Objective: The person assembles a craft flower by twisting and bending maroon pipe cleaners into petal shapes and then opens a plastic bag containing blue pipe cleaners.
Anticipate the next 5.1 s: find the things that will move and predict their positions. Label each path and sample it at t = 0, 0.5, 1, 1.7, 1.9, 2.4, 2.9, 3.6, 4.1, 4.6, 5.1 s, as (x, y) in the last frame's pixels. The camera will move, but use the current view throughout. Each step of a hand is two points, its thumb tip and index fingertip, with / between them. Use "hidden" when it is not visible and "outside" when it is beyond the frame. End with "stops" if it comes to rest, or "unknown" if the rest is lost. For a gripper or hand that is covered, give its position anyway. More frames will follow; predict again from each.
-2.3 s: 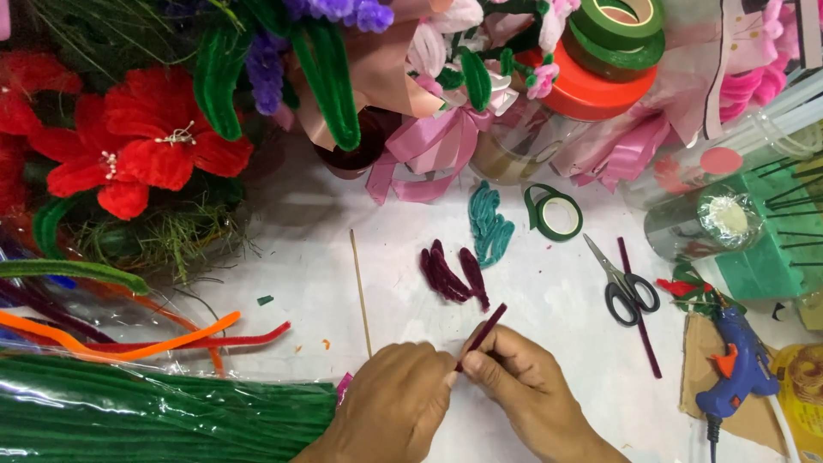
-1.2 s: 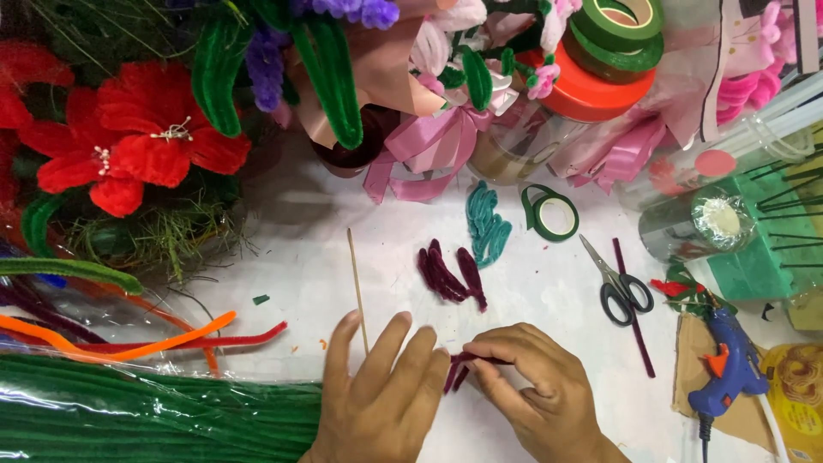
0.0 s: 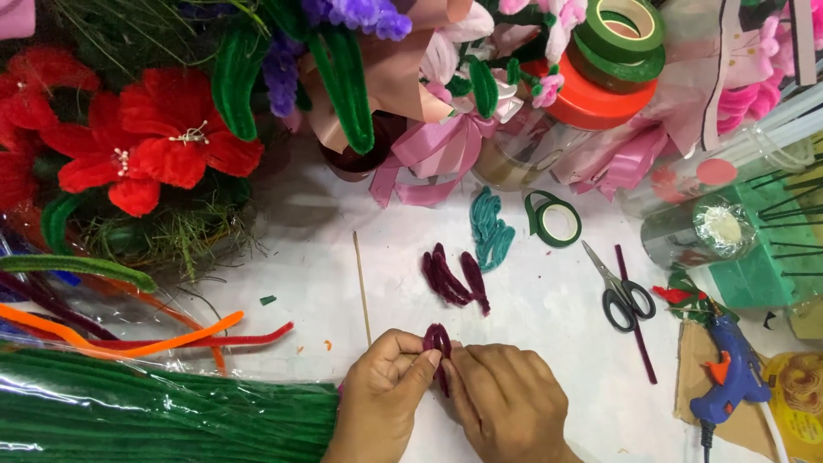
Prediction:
maroon pipe cleaner: (438, 350) (451, 355) (473, 382) (440, 352) (447, 354) (442, 352) (434, 354) (460, 354) (461, 365) (464, 371) (457, 377)
left hand: (436, 354)/(433, 361) (449, 367)/(444, 367) (470, 403)/(457, 403) (442, 358)/(430, 360) (446, 361)/(432, 371) (448, 363)/(430, 360) (448, 366)/(439, 354) (440, 354)/(440, 354) (448, 368)/(445, 367) (446, 375)/(453, 357) (461, 380)/(455, 378)
right hand: (447, 361)/(456, 354) (462, 373)/(464, 332) (482, 356)/(482, 384) (444, 390)/(432, 351) (449, 371)/(435, 386) (456, 370)/(454, 361) (453, 374)/(450, 350) (457, 389)/(462, 332) (453, 370)/(455, 357) (459, 381)/(456, 371) (449, 391)/(450, 374)

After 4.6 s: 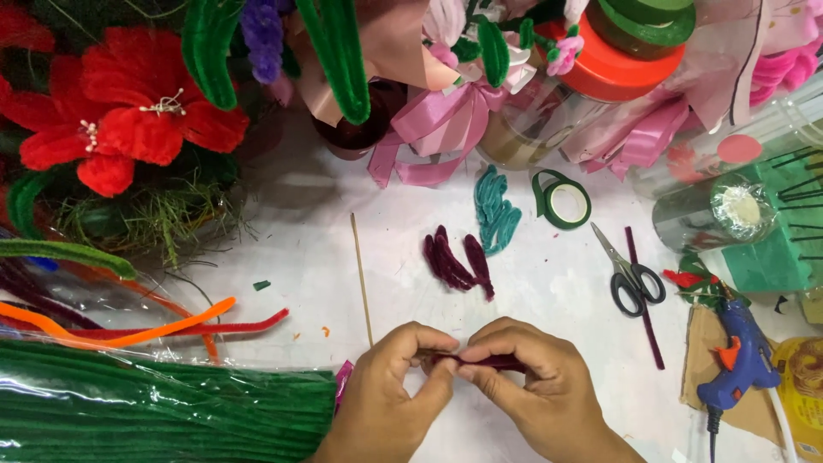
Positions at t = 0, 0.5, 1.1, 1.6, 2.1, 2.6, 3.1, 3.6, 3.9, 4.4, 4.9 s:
maroon pipe cleaner: (468, 361) (460, 368) (451, 355) (450, 351) (455, 358) (444, 363) (458, 364) (461, 358) (460, 357) (462, 361) (471, 378)
left hand: (449, 365)/(457, 346) (465, 370)/(458, 368) (453, 359)/(444, 362) (447, 353)/(442, 362) (453, 369)/(453, 378) (453, 368)/(463, 365) (451, 365)/(445, 386) (449, 362)/(442, 385) (449, 361)/(439, 385) (451, 366)/(442, 387) (461, 386)/(442, 402)
right hand: (462, 373)/(460, 362) (453, 383)/(454, 366) (476, 367)/(472, 349) (475, 377)/(478, 317) (486, 348)/(470, 333) (462, 391)/(450, 347) (461, 377)/(453, 348) (497, 361)/(476, 352) (501, 360)/(476, 342) (497, 352)/(487, 351) (494, 358)/(481, 352)

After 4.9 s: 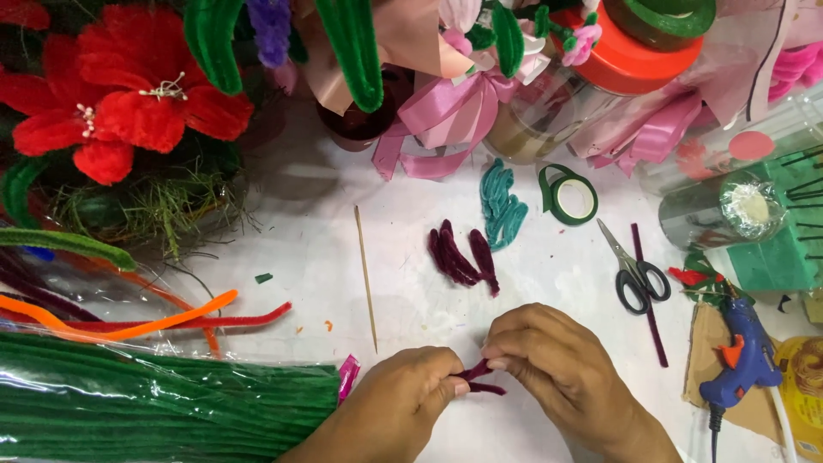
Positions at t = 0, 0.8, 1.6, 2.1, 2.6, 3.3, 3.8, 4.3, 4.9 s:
maroon pipe cleaner: (473, 376) (467, 378) (453, 352) (464, 358) (462, 378) (471, 378) (439, 372) (439, 393) (442, 326)
left hand: (462, 383)/(443, 398) (459, 381)/(435, 397) (444, 353)/(432, 375) (452, 370)/(442, 380) (459, 381)/(456, 387) (456, 377)/(436, 408) (451, 373)/(449, 387) (458, 403)/(456, 409) (456, 350)/(455, 352)
right hand: (497, 355)/(485, 349) (490, 364)/(480, 363) (465, 364)/(461, 356) (486, 330)/(464, 335) (479, 367)/(471, 386) (476, 365)/(481, 385) (478, 374)/(467, 372) (479, 396)/(483, 410) (454, 355)/(446, 346)

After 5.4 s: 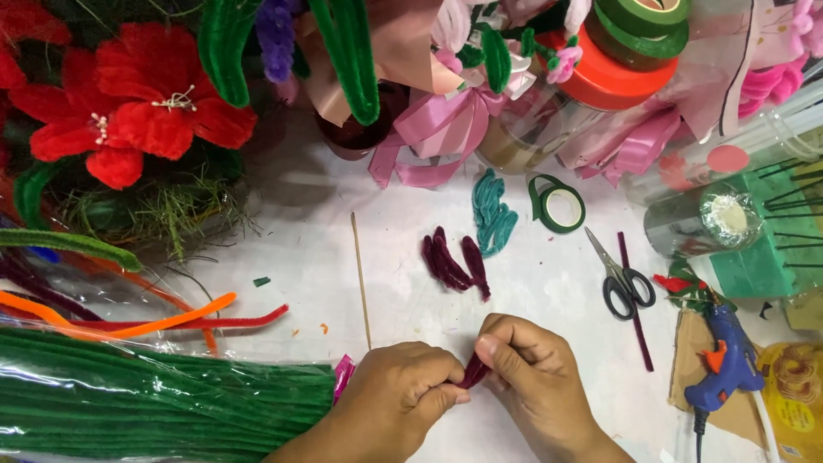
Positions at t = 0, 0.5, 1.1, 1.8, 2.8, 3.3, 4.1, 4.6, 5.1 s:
maroon pipe cleaner: (473, 370) (465, 380) (477, 375) (408, 286) stops
bunch of maroon petals: (444, 261) (444, 261) (444, 261) (444, 261) (415, 225) (415, 224) (416, 217) (430, 210) (424, 212)
single maroon petal: (476, 265) (476, 265) (476, 265) (476, 265) (466, 248) (461, 241) (431, 223) (440, 230) (449, 236)
left hand: (469, 392)/(451, 391) (471, 396)/(467, 399) (469, 394)/(452, 404) (413, 311)/(418, 304) stops
right hand: (483, 342)/(485, 367) (478, 365)/(479, 380) (491, 344)/(498, 374) (454, 302)/(472, 276) (428, 268)/(442, 268) (466, 255)/(484, 275) (409, 250)/(408, 223) (429, 238)/(442, 222) (416, 234)/(438, 232)

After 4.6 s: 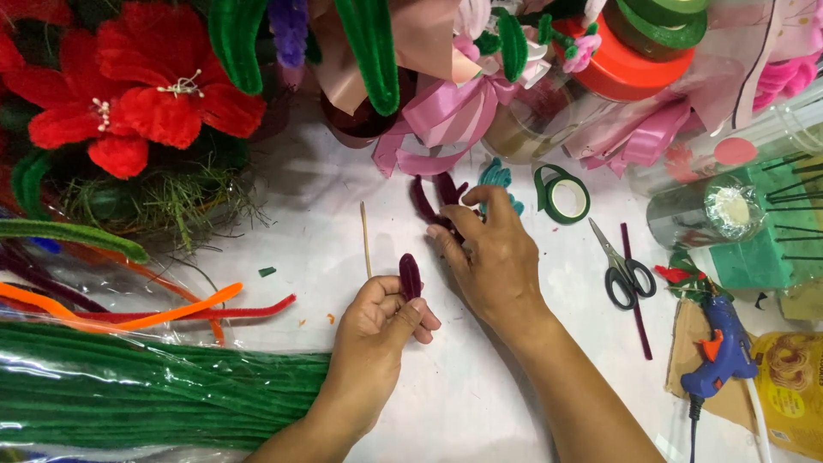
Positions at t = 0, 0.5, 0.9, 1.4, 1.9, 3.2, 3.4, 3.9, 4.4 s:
maroon pipe cleaner: (409, 278) (410, 277) (411, 278) (412, 278) (413, 280) (471, 216) (467, 201) stops
single maroon petal: (446, 219) (454, 226) (459, 230) (462, 234) (468, 226) (457, 196) stops
left hand: (419, 300)/(420, 292) (419, 301)/(420, 293) (419, 302)/(422, 293) (419, 302)/(422, 295) (422, 304)/(424, 296) (419, 325)/(416, 283) (424, 328)/(418, 285) (431, 327)/(427, 290) (476, 372)/(478, 368)
right hand: (433, 227)/(447, 211) (421, 223)/(442, 221) (426, 217)/(448, 212) (484, 206)/(486, 173) (467, 242)/(477, 258) (483, 197)/(483, 198) (481, 201)/(472, 187) (484, 201)/(485, 175) (401, 256)/(414, 261)

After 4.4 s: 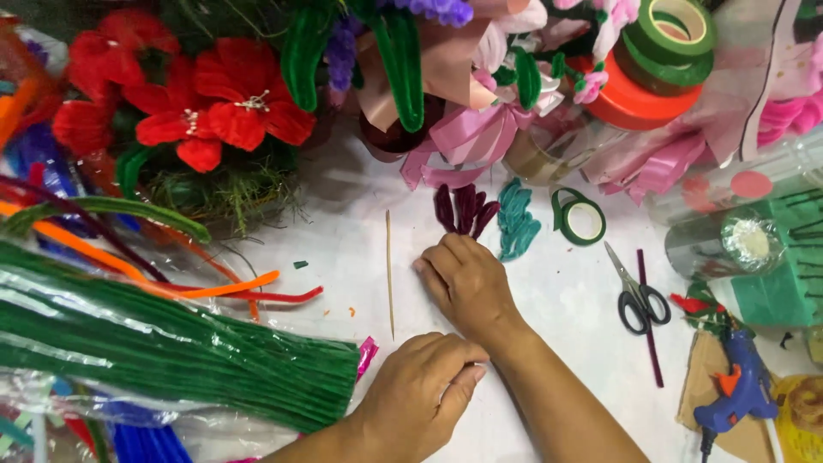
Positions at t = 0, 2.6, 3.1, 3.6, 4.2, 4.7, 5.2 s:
bundle of teal pipe cleaners: hidden outside outside (20, 364) (378, 212) (476, 252) (483, 238)
bag of green pipe cleaners: (174, 345) (56, 309) (139, 322) stops
left hand: (478, 370)/(481, 367) outside unknown
right hand: (418, 261)/(430, 266) (417, 261)/(427, 266) (414, 259)/(426, 263) (414, 259)/(425, 261) (436, 305)/(418, 266) (432, 388)/(399, 329) (429, 336)/(411, 264)

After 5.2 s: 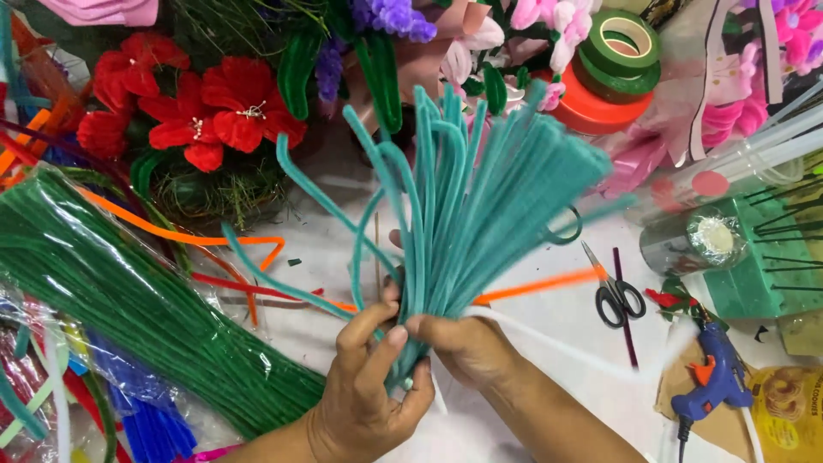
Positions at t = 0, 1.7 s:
bundle of teal pipe cleaners: (457, 231) (300, 263)
left hand: (417, 360)/(393, 334) (364, 351)/(351, 335)
right hand: (409, 322)/(394, 259) (429, 249)/(446, 196)

